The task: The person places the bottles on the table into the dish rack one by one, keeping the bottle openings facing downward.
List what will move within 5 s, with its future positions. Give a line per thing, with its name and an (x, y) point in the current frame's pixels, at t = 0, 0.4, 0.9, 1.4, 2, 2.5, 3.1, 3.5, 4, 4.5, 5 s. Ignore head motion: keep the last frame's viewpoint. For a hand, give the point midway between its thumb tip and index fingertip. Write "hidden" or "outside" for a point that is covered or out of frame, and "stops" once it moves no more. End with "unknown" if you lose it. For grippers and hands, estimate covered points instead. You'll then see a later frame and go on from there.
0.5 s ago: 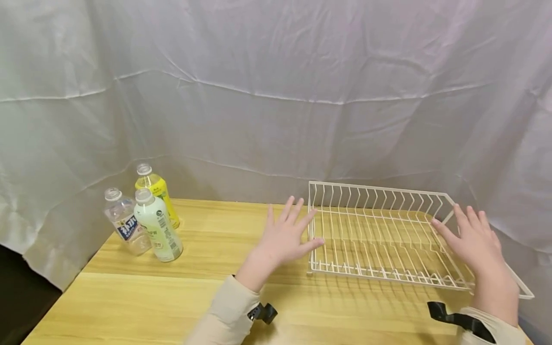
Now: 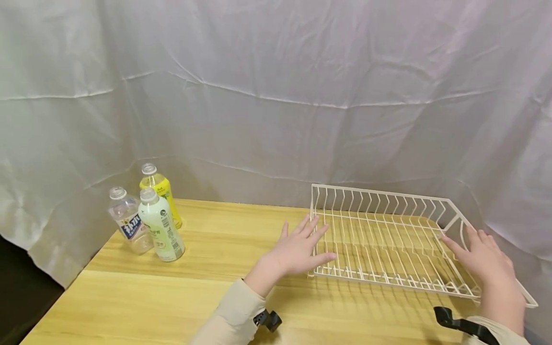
white wire dish rack: (392, 242) (392, 243) (378, 238) (349, 231) (340, 229) (327, 231) (321, 237) (309, 239) (292, 237) stops
right hand: (461, 230) (458, 230) (440, 228) (411, 223) (401, 226) (391, 227) (386, 235) (375, 238) (357, 236) (361, 236) (362, 237)

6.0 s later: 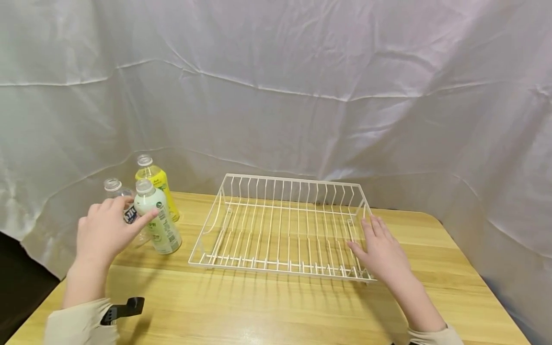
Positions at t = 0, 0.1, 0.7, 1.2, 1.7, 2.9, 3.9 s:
pale green bottle: (158, 218) (158, 218) (160, 216) (160, 217) (163, 215) (187, 201) (250, 214)
left hand: (147, 205) (149, 208) (166, 221) (170, 227) (170, 227) (180, 213) (225, 222)

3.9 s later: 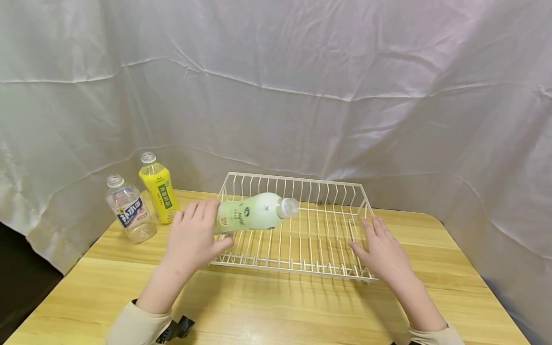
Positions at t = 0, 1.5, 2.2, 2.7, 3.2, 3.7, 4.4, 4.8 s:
pale green bottle: (252, 213) (285, 237) (292, 241) (292, 236) (290, 237) (271, 228) (249, 219) (258, 214)
left hand: (227, 220) (256, 233) (264, 236) (256, 222) (254, 224) (241, 218) (225, 208) (241, 198)

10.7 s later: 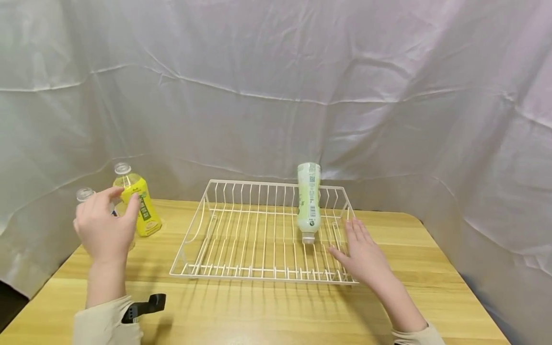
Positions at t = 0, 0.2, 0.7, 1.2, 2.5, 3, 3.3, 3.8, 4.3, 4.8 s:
clear bottle with blue label: (104, 225) (104, 225) (104, 225) (104, 224) (104, 218) (88, 215) (86, 203) (106, 185) (145, 182) (194, 187)
left hand: (130, 192) (106, 202) (98, 226) (108, 235) (113, 239) (96, 236) (95, 227) (101, 204) (138, 198) (179, 201)

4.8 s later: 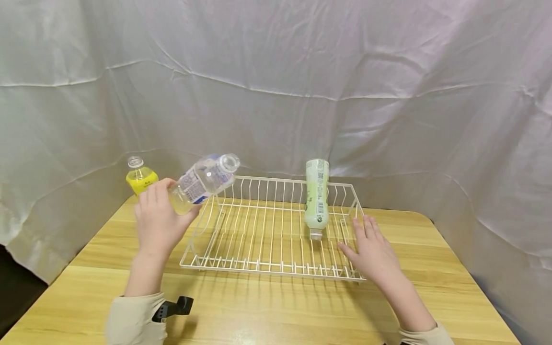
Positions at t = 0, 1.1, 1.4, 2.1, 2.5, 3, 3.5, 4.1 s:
clear bottle with blue label: (204, 182) (272, 215) (283, 225) (296, 236) (298, 232) (300, 233) (300, 237) (284, 233)
left hand: (189, 195) (239, 213) (251, 220) (266, 227) (269, 223) (269, 221) (270, 225) (265, 230)
right hand: (347, 229) (338, 226) (328, 230) (324, 240) (325, 244) (326, 244) (326, 245) (327, 237)

